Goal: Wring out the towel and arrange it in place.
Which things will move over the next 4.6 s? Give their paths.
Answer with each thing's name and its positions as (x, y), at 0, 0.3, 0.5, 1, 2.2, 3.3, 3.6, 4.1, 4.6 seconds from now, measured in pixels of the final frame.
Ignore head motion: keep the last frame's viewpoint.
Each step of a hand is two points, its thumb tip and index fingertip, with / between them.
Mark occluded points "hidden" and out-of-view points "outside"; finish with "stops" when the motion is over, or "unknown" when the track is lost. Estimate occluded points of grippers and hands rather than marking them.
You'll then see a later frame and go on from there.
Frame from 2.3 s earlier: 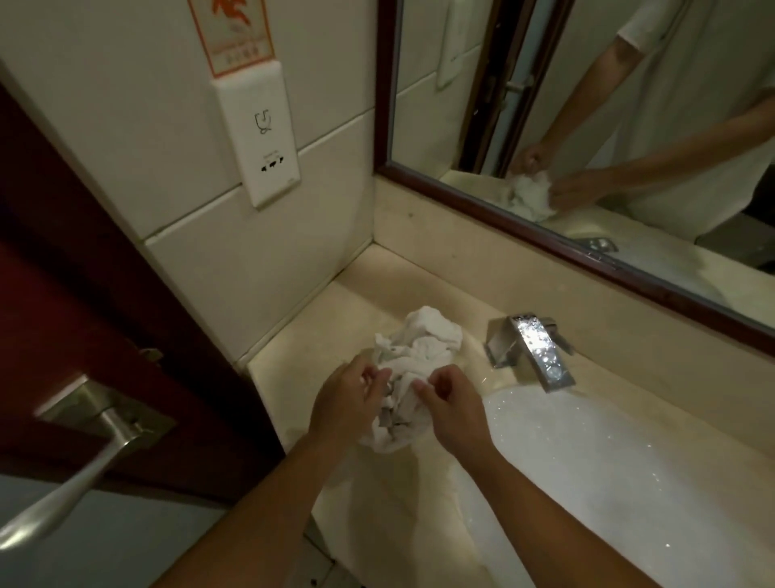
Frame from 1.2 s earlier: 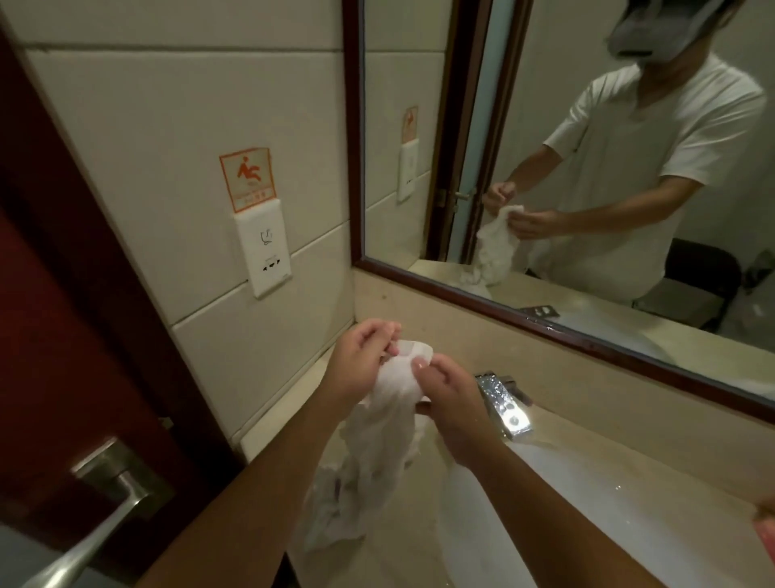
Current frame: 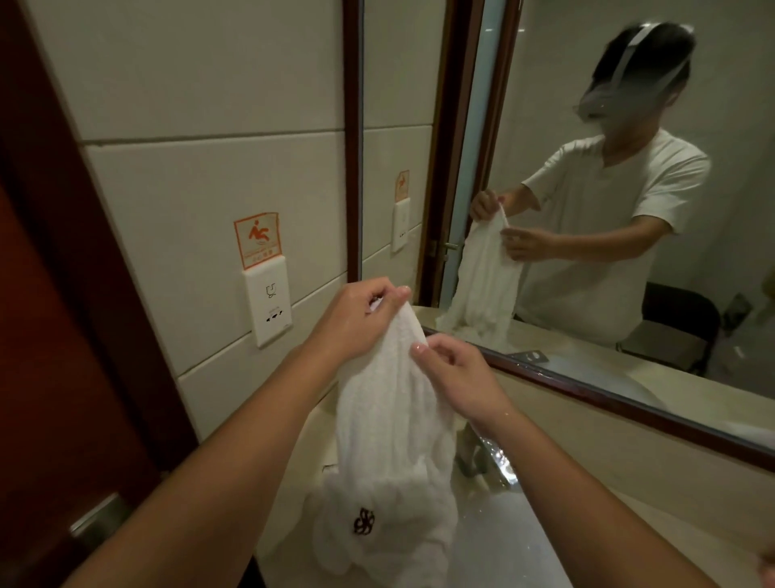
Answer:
white towel with dark emblem: (394, 436) (390, 429) (380, 418) (384, 411) (412, 406) (425, 400) (436, 372) (442, 388) (438, 353)
left hand: (404, 288)/(393, 311) (385, 268)/(373, 294) (385, 251)/(379, 275) (417, 256)/(413, 281) (388, 286)/(397, 327) (433, 239)/(432, 268) (445, 264)/(446, 301) (419, 243)/(433, 271) (428, 200)/(457, 224)
right hand: (412, 342)/(409, 357) (412, 316)/(406, 327) (404, 342)/(408, 375) (393, 299)/(379, 304) (444, 284)/(436, 294) (452, 280)/(445, 295) (477, 243)/(473, 262) (493, 252)/(494, 277) (471, 239)/(447, 245)

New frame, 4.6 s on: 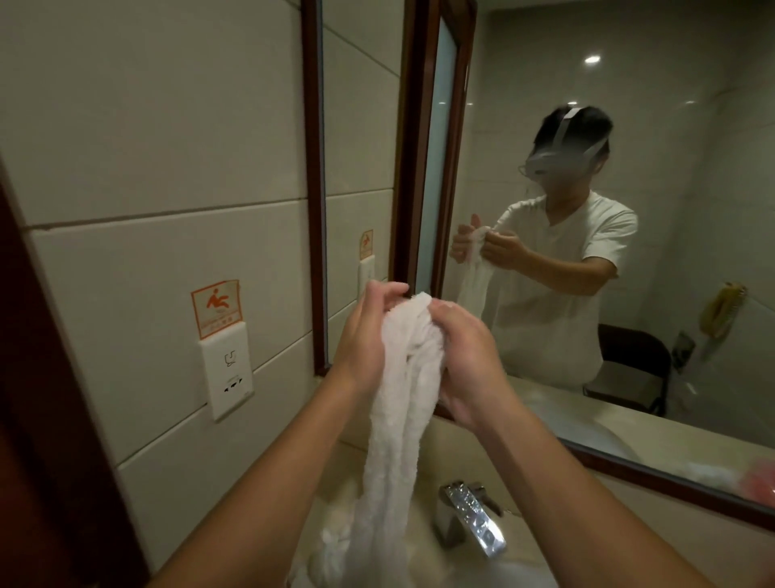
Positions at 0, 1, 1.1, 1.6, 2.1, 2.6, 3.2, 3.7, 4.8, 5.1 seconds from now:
white towel with dark emblem: (400, 424) (398, 440) (403, 444) (417, 444) (423, 423) (512, 467) (630, 532) (515, 493) (607, 483) (630, 486)
left hand: (382, 275)/(412, 292) (380, 316)/(421, 341) (382, 327)/(417, 350) (409, 297)/(429, 355) (401, 304)/(399, 302) (560, 322)/(533, 336) (630, 383)/(612, 390) (537, 440)/(524, 450) (633, 442)/(591, 402) (616, 421)/(599, 415)
right hand: (426, 307)/(405, 313) (391, 313)/(387, 316) (392, 318)/(389, 321) (422, 349)/(416, 352) (426, 320)/(408, 322) (567, 344)/(500, 352) (656, 452)/(622, 483) (525, 461)/(522, 487) (634, 382)/(562, 377) (640, 485)/(601, 449)

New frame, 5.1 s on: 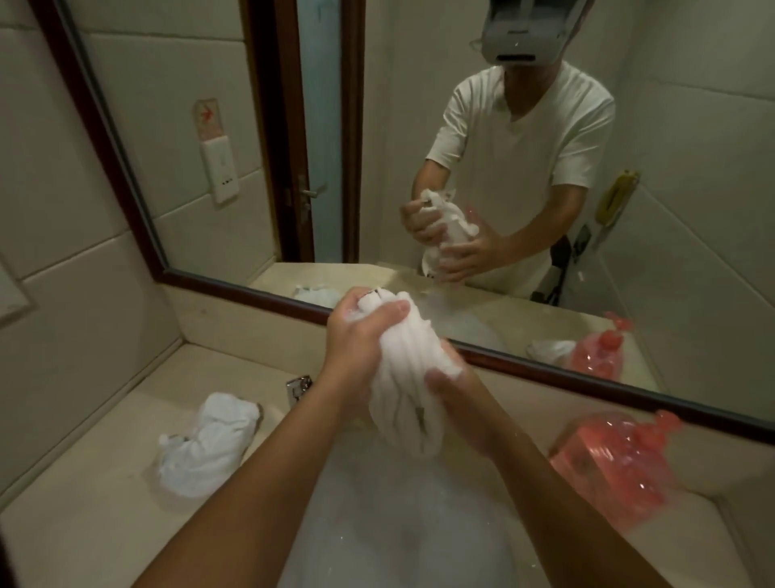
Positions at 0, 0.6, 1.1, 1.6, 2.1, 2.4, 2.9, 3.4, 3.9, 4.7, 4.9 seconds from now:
white towel with dark emblem: (408, 370) (428, 381) (430, 437) (411, 452) (423, 461) (461, 475) (494, 537) (432, 522) (422, 462) (448, 526) (442, 526)
left hand: (406, 307)/(391, 302) (442, 324)/(406, 324) (425, 372)/(431, 353) (415, 396)/(402, 400) (428, 409)/(417, 395) (458, 419)/(443, 372) (504, 441)/(490, 461) (451, 455)/(445, 466) (439, 391)/(428, 415) (458, 420)/(448, 437) (463, 450)/(448, 454)
right hand: (398, 369)/(405, 336) (404, 450)/(405, 395) (460, 465)/(407, 443) (374, 502)/(410, 441) (384, 513)/(401, 455) (469, 528)/(427, 490) outside/(479, 553) (402, 555)/(447, 505) (412, 520)/(441, 430) outside/(420, 534) outside/(425, 539)

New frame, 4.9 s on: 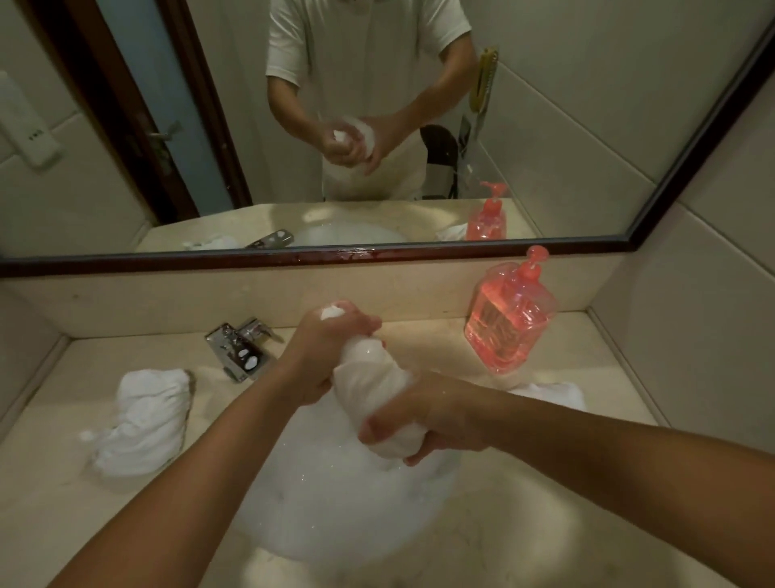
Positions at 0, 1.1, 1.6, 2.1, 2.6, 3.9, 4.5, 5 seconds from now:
white towel with dark emblem: (373, 386) (384, 363) (393, 373) (367, 388) (363, 370) (301, 389) (325, 382) (403, 365)
left hand: (379, 324)/(364, 329) (383, 313)/(374, 314) (389, 318)/(378, 310) (370, 345)/(365, 342) (366, 310)/(352, 312) (318, 330)/(311, 339) (332, 313)/(323, 332) (381, 303)/(394, 288)
right hand: (367, 436)/(362, 401) (379, 408)/(387, 340) (389, 399)/(374, 356) (348, 430)/(374, 376) (336, 412)/(344, 362) (273, 428)/(319, 382) (299, 441)/(331, 360) (411, 376)/(371, 393)

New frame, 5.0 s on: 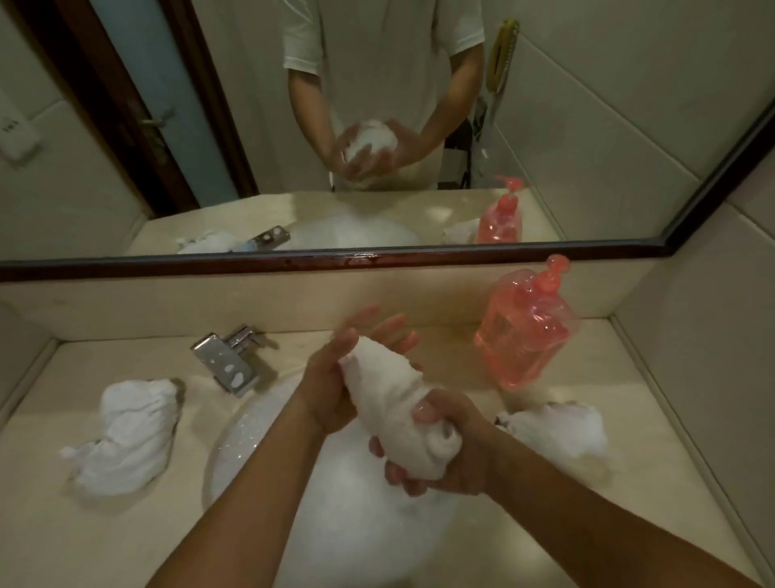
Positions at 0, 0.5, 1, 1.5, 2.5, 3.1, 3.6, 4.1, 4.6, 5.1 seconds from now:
white towel with dark emblem: (397, 406) (409, 401) (373, 423) (376, 421) (403, 435) (387, 424) (406, 390) (525, 441) (528, 481) (575, 467)
left hand: (372, 335)/(391, 310) (413, 316)/(387, 324) (365, 362)/(360, 362) (358, 357)/(347, 358) (410, 369)/(386, 379) (388, 374)/(388, 368) (402, 332)/(397, 334) (527, 418)/(519, 424) (551, 454)/(531, 465) (398, 393)/(390, 390)
right hand: (405, 425)/(361, 435) (444, 442)/(400, 426) (348, 468)/(370, 428) (367, 460)/(371, 418) (397, 502)/(386, 469) (369, 471)/(388, 435) (407, 420)/(412, 388) (576, 419)/(582, 433) (593, 445)/(595, 439) (405, 390)/(408, 378)

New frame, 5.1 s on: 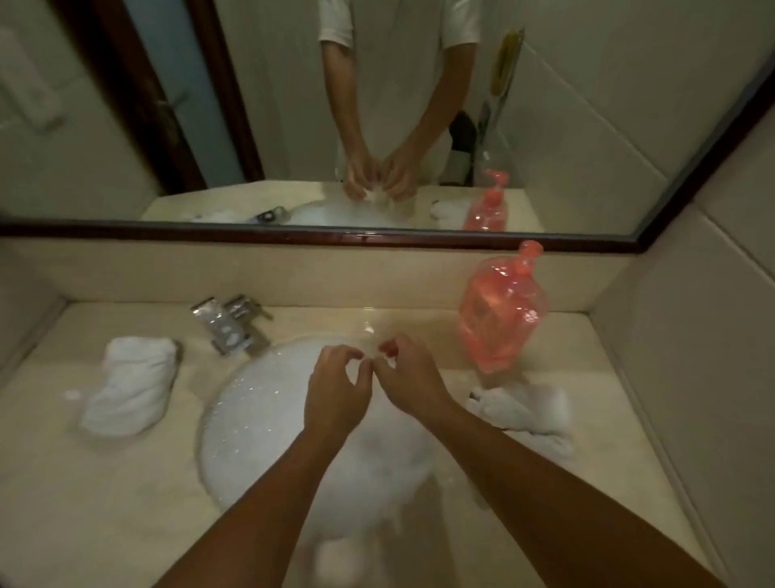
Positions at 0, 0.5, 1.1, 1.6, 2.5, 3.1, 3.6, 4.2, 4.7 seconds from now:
white towel with dark emblem: (131, 386) (131, 386) (128, 389) (17, 349) outside outside outside outside outside
left hand: (369, 359)/(364, 355) (117, 394)/(113, 391) (79, 385)/(80, 403) outside outside outside outside outside outside
right hand: (376, 356)/(381, 347) (156, 371)/(164, 361) (132, 369)/(158, 354) (33, 309)/(48, 326) outside outside outside outside outside

